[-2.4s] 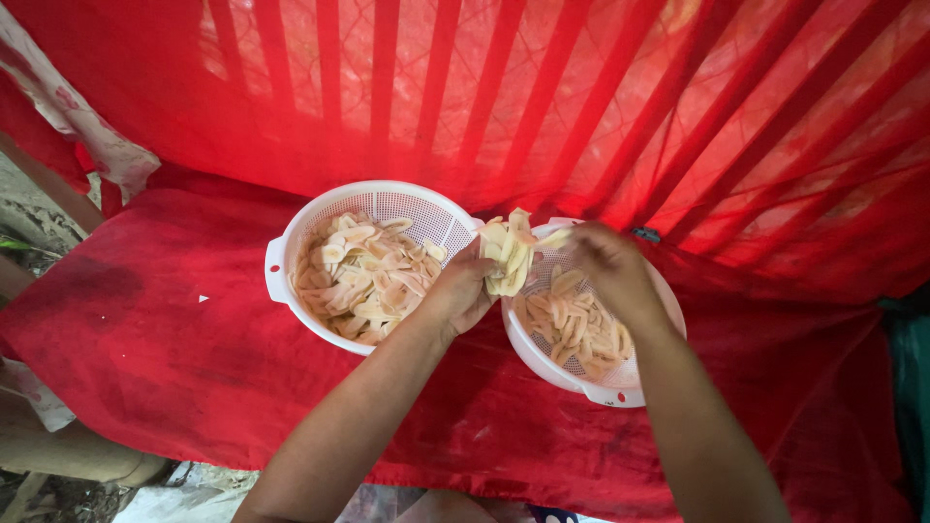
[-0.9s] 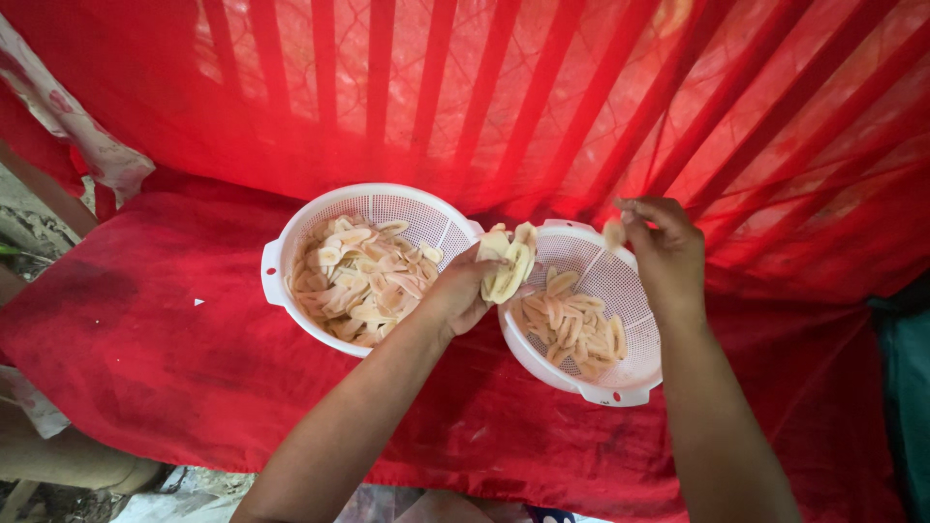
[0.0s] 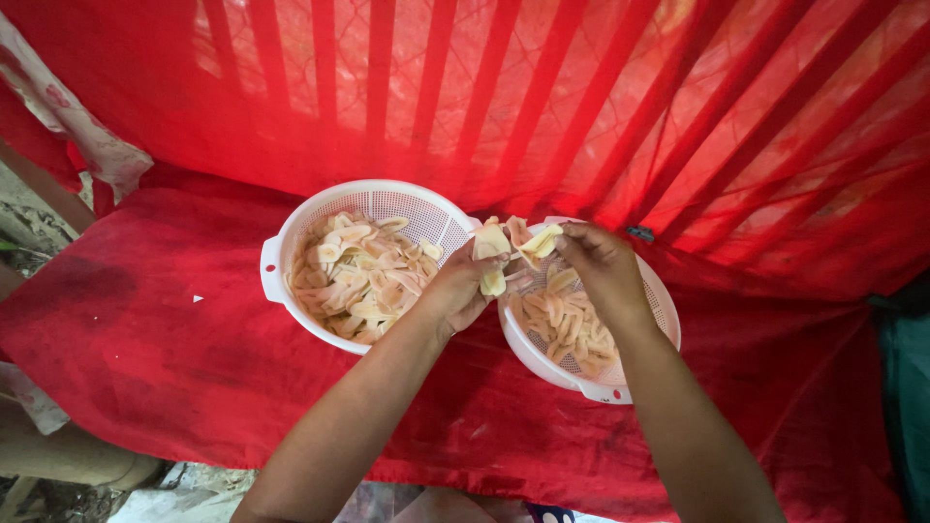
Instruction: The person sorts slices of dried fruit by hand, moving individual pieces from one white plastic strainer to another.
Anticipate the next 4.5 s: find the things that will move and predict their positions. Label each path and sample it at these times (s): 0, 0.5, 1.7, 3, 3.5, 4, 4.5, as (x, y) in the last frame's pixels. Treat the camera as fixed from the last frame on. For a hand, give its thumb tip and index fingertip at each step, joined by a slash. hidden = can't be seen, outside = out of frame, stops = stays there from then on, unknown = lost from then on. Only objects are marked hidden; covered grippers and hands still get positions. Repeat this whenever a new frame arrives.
bunch of pale fruit slices: (503, 251) (511, 253) (506, 263) (517, 273) (529, 278) (519, 275) (509, 279)
left hand: (501, 254)/(509, 227) (517, 274)/(516, 234) (509, 257)/(515, 239) (527, 285)/(533, 252) (530, 297)/(542, 271) (526, 288)/(536, 250) (516, 272)/(535, 256)
right hand: (558, 242)/(554, 233) (586, 222)/(586, 211) (538, 258)/(533, 240) (587, 232)/(591, 225) (590, 219)/(578, 215) (592, 261)/(600, 235) (601, 255)/(592, 250)

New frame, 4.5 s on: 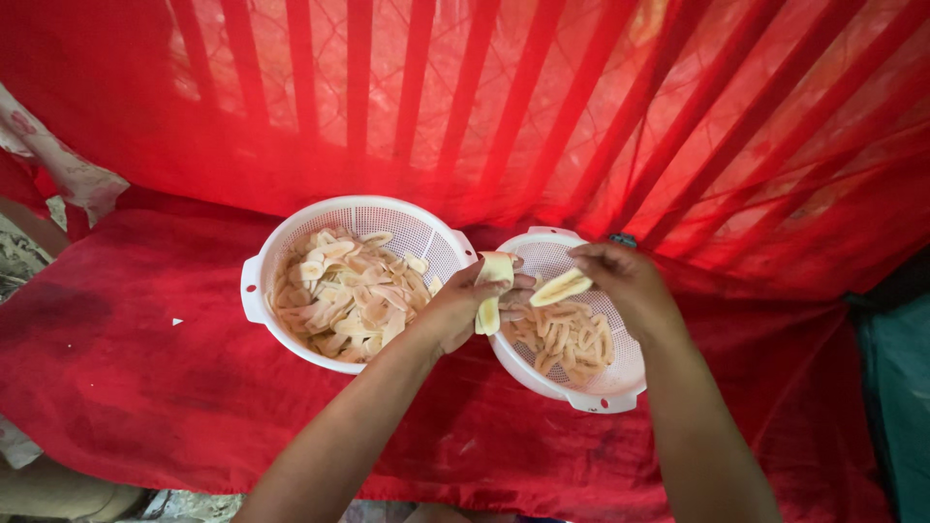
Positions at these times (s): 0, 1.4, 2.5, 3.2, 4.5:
left hand: (499, 278)/(517, 262) (502, 280)/(516, 271) (504, 278)/(510, 278) (503, 268)/(523, 273) (459, 245)/(485, 248)
right hand: (581, 259)/(572, 254) (582, 243)/(577, 233) (554, 260)/(552, 250) (574, 251)/(571, 247) (506, 301)/(498, 283)

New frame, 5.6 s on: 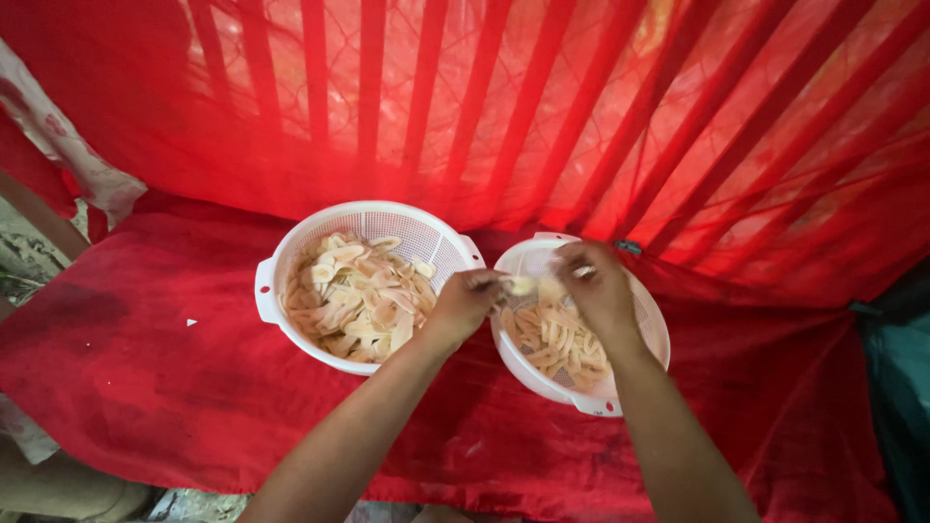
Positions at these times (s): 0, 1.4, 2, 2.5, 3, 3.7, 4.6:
bunch of pale fruit slices: hidden (351, 237) (426, 272) (419, 262) (416, 256) (441, 218) (429, 243)
left hand: (505, 285)/(514, 283) (358, 206)/(374, 196) (436, 255)/(450, 215) (422, 241)/(434, 198) (400, 214)/(404, 184) (392, 218)/(394, 198) (414, 223)/(412, 192)
right hand: (551, 265)/(558, 251) (530, 285)/(525, 276) (444, 246)/(446, 234) (545, 262)/(550, 256) (427, 272)/(414, 265) (460, 215)/(448, 206) (453, 260)/(445, 256)

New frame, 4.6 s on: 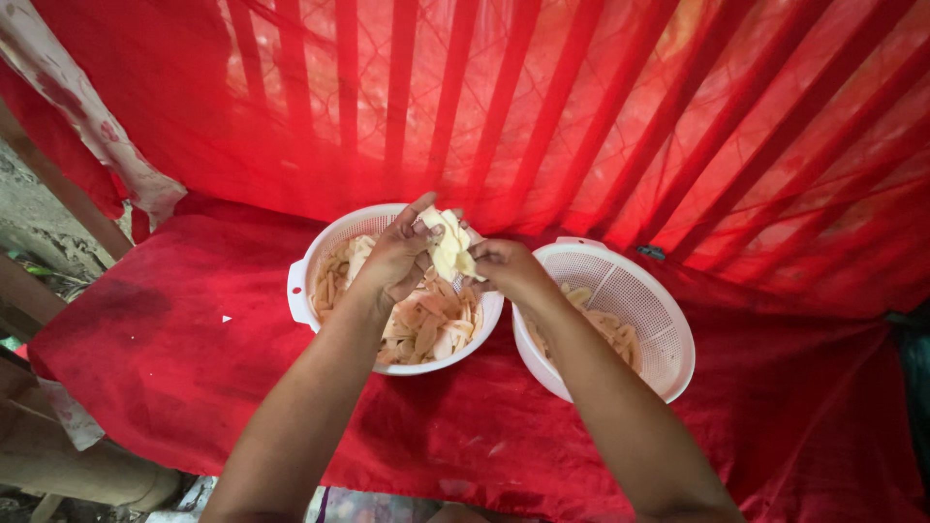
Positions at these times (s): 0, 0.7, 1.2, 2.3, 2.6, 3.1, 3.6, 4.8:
bunch of pale fruit slices: (450, 247) (492, 241) (496, 249) (519, 279) (525, 286) (530, 277) (525, 275) (518, 270)
left hand: (436, 227)/(435, 197) (487, 237)/(478, 195) (489, 251)/(473, 201) (511, 288)/(511, 218) (517, 293)/(521, 220) (520, 279)/(520, 219) (517, 275)/(514, 218) (510, 266)/(506, 209)
right hand: (473, 265)/(466, 260) (499, 289)/(491, 257) (557, 270)/(556, 258) (577, 248)/(571, 233) (532, 257)/(530, 254) (572, 232)/(568, 226) (607, 249)/(624, 222) (558, 251)/(558, 240)

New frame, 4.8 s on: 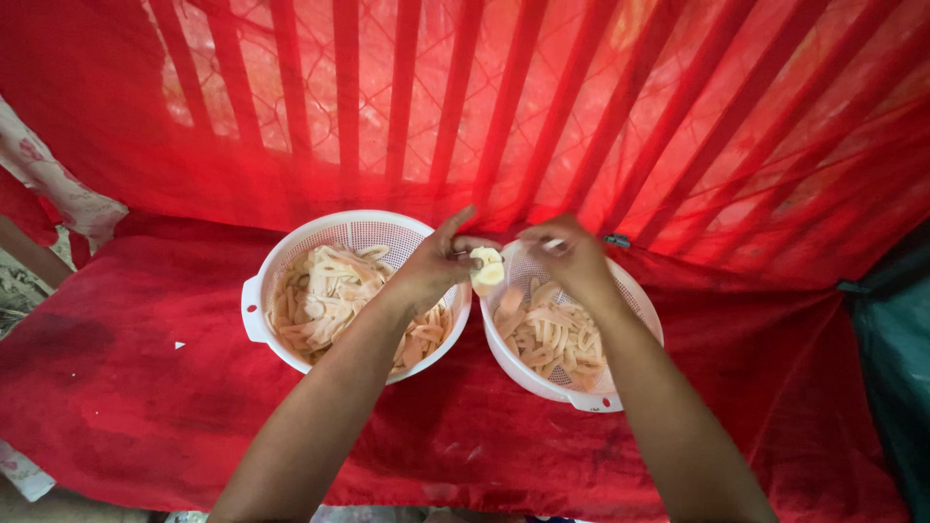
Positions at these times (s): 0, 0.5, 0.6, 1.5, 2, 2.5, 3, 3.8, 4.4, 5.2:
bunch of pale fruit slices: (487, 269) (485, 271) (485, 265) (483, 270) (489, 271) (488, 284) (520, 265) hidden hidden hidden
bunch of pale fruit slices: hidden hidden hidden hidden hidden hidden hidden (359, 258) (483, 248) (488, 257)
left hand: (478, 266)/(470, 208) (477, 262)/(470, 210) (475, 259)/(467, 210) (471, 268)/(466, 211) (481, 282)/(482, 222) (478, 279)/(477, 212) (458, 257)/(467, 191) (351, 247)/(362, 243) (478, 244)/(492, 239) (485, 259)/(500, 225)
right hand: (524, 247)/(524, 236) (495, 279)/(503, 267) (499, 279)/(506, 270) (555, 255)/(560, 238) (497, 292)/(493, 278) (566, 246)/(567, 237) (550, 265)/(542, 256) (562, 288)/(560, 285) (515, 238)/(511, 221) (490, 238)/(500, 228)

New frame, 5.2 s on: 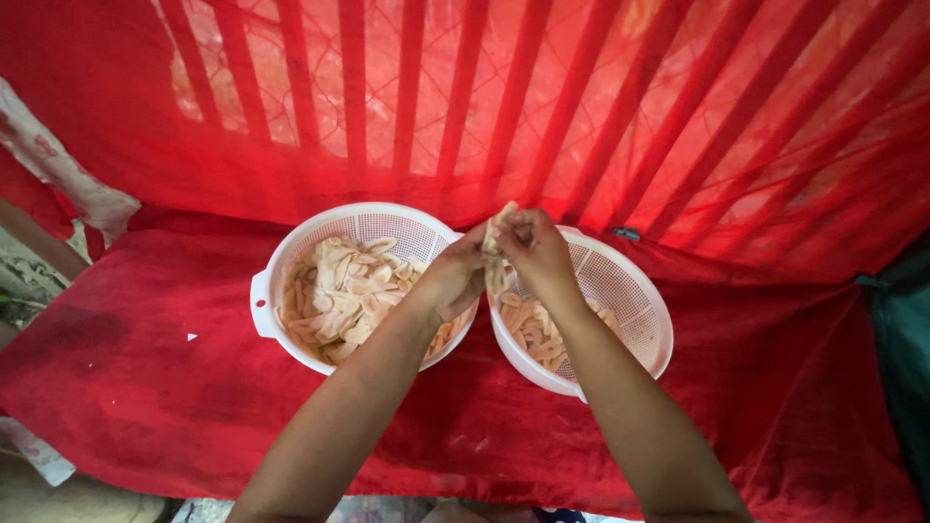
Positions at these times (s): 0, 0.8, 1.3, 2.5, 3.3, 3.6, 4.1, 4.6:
bunch of pale fruit slices: (497, 250) (500, 247) (507, 245) (500, 250) (494, 252) (514, 268) (497, 256) (511, 263)
left hand: (493, 252)/(509, 217) (479, 231)/(499, 218) (505, 247)/(523, 221) (502, 249)/(509, 231) (490, 242)/(495, 229) (511, 262)/(519, 247) (501, 251)/(511, 236) (526, 283)/(532, 253)
right hand: (498, 231)/(509, 221) (544, 244)/(546, 225) (525, 228)/(533, 220) (519, 240)/(524, 222) (593, 231)/(598, 214) (533, 253)/(531, 238) (591, 233)/(587, 222) (589, 230)/(588, 220)

